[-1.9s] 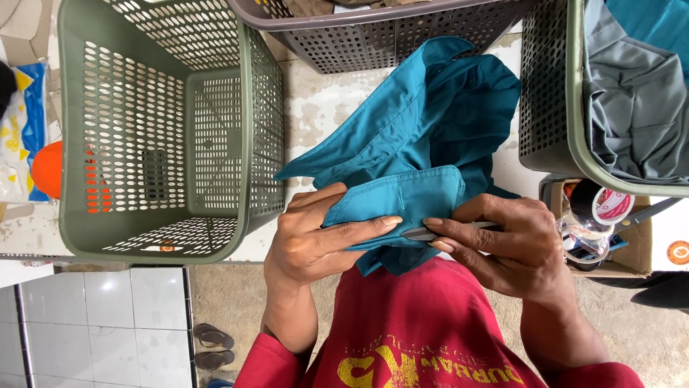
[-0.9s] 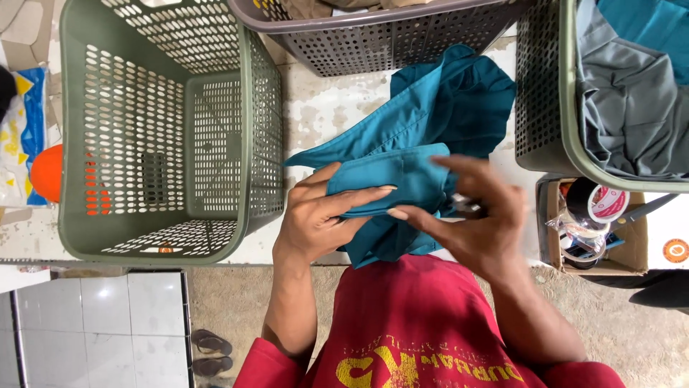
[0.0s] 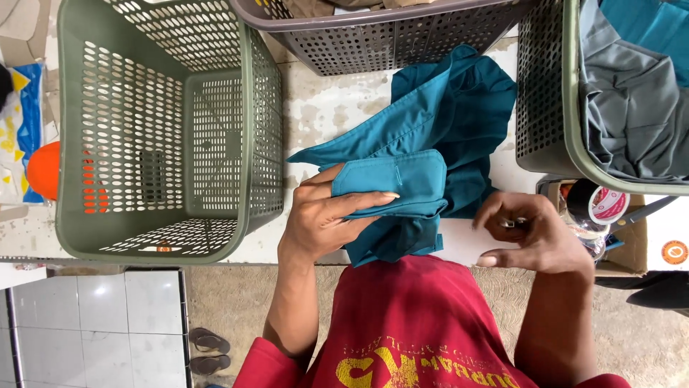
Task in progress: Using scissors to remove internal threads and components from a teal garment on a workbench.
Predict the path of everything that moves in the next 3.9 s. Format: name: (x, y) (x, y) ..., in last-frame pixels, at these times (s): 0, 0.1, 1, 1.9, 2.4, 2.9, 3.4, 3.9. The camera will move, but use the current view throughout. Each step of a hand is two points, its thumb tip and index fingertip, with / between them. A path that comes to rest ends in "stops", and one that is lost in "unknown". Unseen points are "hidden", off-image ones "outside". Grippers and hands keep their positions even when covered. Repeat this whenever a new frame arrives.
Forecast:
metal thread snips: (515, 223) (509, 224) (444, 239) (444, 234) (451, 226) (450, 228) stops
left hand: (385, 200)/(387, 196) (387, 206)/(389, 199) (387, 225)/(397, 227) (378, 221)/(396, 226) (377, 218)/(395, 222) (378, 218)/(397, 218) (382, 222)/(397, 223) (385, 223)/(398, 223)
right hand: (483, 265)/(480, 235) (510, 226)/(495, 216) (446, 246)/(437, 221) (440, 241)/(437, 221) (448, 234)/(443, 212) (450, 236)/(444, 213) (445, 239)/(441, 218) (450, 242)/(441, 218)

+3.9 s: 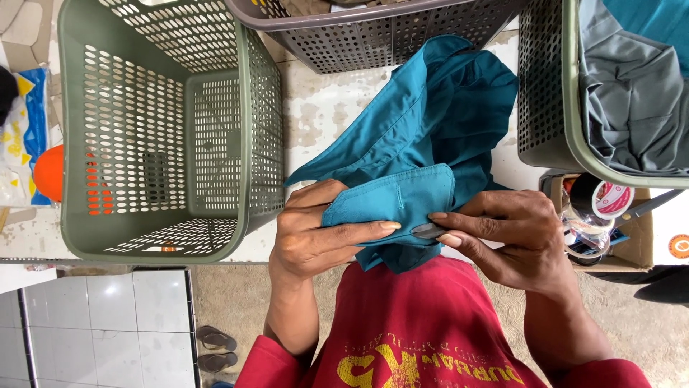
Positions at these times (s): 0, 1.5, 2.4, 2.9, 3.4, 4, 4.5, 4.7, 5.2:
metal thread snips: (444, 230) (470, 191) (419, 210) (403, 239) (435, 249) (450, 190) (476, 183) (477, 173) (467, 214)
left hand: (379, 221)/(392, 222) (358, 213)/(361, 215) (350, 199)/(344, 176) (311, 172)/(325, 162) (375, 221)/(411, 177) (419, 181)/(413, 156) (398, 206)/(412, 184) (407, 195)/(414, 171) (430, 206)/(426, 154)
right hand: (445, 240)/(436, 216) (440, 197)/(451, 219) (378, 203)/(383, 177) (394, 211)/(388, 220) (401, 220)/(402, 232) (408, 183)/(420, 197) (433, 197)/(441, 214) (433, 178)/(433, 194) (424, 199)/(421, 180)

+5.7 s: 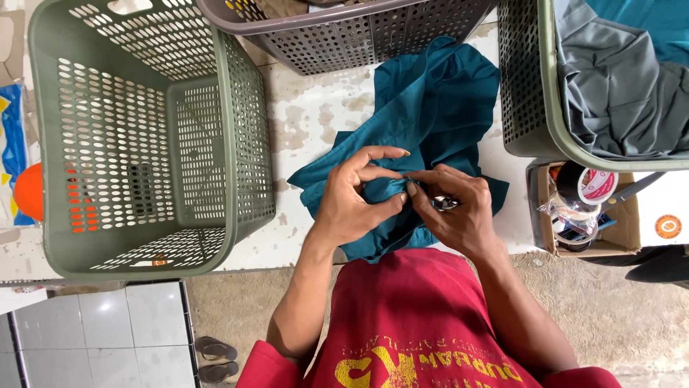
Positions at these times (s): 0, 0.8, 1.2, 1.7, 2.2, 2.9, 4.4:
teal garment: (411, 149) (416, 150) (419, 153) (419, 155) (429, 153) (430, 155) (420, 157)
metal thread snips: (444, 202) (466, 191) (467, 214) (488, 207) (483, 214) (483, 203) (444, 172)
left hand: (409, 197)/(405, 153) (412, 186)/(411, 183) (422, 202)/(416, 188) (431, 197)/(425, 189) (432, 192)/(425, 184) (429, 189)/(423, 181) (407, 192)/(410, 187)
right hand: (408, 186)/(407, 178) (405, 183)/(408, 173) (416, 195)/(416, 186) (442, 180)/(434, 186) (423, 188)/(426, 182) (447, 166)/(437, 177) (424, 172)/(427, 195)

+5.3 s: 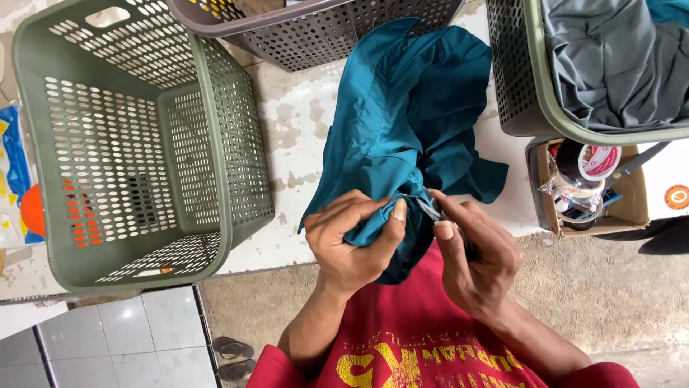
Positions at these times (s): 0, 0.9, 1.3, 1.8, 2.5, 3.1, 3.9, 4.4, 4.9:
metal thread snips: (436, 213) (423, 215) (421, 215) stops
left hand: (405, 203)/(396, 206) (404, 205)/(395, 206) (401, 208)/(394, 206) (403, 212)/(396, 211) (397, 213)/(390, 208) stops
right hand: (441, 220)/(434, 197) (435, 221)/(421, 202) (434, 222)/(418, 203) (435, 223)/(415, 206) (431, 231)/(421, 205) stops

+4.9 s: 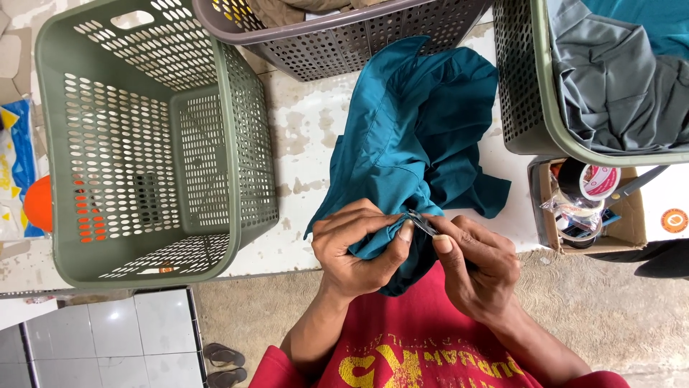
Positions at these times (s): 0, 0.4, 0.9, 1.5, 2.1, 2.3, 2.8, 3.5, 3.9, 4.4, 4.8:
metal thread snips: (427, 226) (425, 227) (425, 228) (433, 227) (451, 213) (460, 201) (433, 224) (424, 227) stops
right hand: (439, 241)/(429, 215) (436, 240)/(427, 215) (436, 241)/(427, 217) (449, 237)/(427, 218) (415, 210)/(415, 223) (427, 201)/(422, 220) (442, 228)/(418, 207) (432, 230)/(410, 218) (433, 232)/(412, 221) (434, 233)/(411, 219) (438, 234)/(417, 222)

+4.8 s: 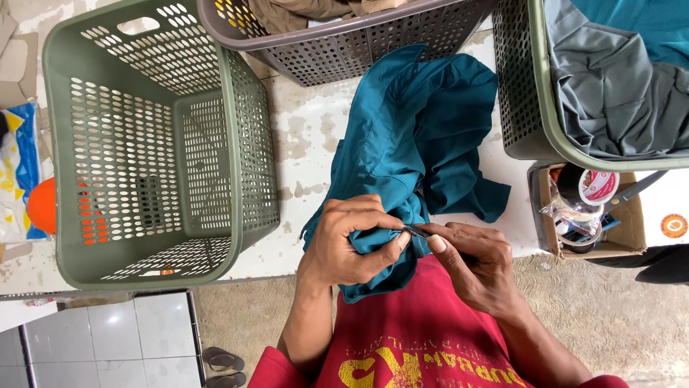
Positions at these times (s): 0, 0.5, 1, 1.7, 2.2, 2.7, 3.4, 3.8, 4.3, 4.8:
teal garment: (412, 165) (412, 165) (412, 165) (412, 166) (412, 165) (411, 166) (408, 164) (408, 166) (399, 161) (391, 166)
metal thread snips: (424, 234) (425, 236) (424, 238) (424, 238) (424, 236) (423, 237) (494, 193) (421, 178) (424, 164) (423, 183)
left hand: (412, 233)/(412, 234) (411, 235)/(413, 233) (411, 238)/(413, 235) (412, 235)/(414, 236) (411, 236)/(413, 234) (410, 236)/(410, 236) (389, 204)/(393, 199) (368, 150)/(373, 131) (380, 208)/(362, 215) (323, 168)/(320, 184)
right hand: (438, 238)/(417, 226) (438, 241)/(418, 228) (436, 243)/(417, 228) (437, 244)/(416, 228) (439, 242)/(418, 228) (436, 244)/(415, 230) (482, 180)/(475, 220) (377, 200)/(393, 177) (391, 155)/(398, 161) (396, 184)/(408, 192)

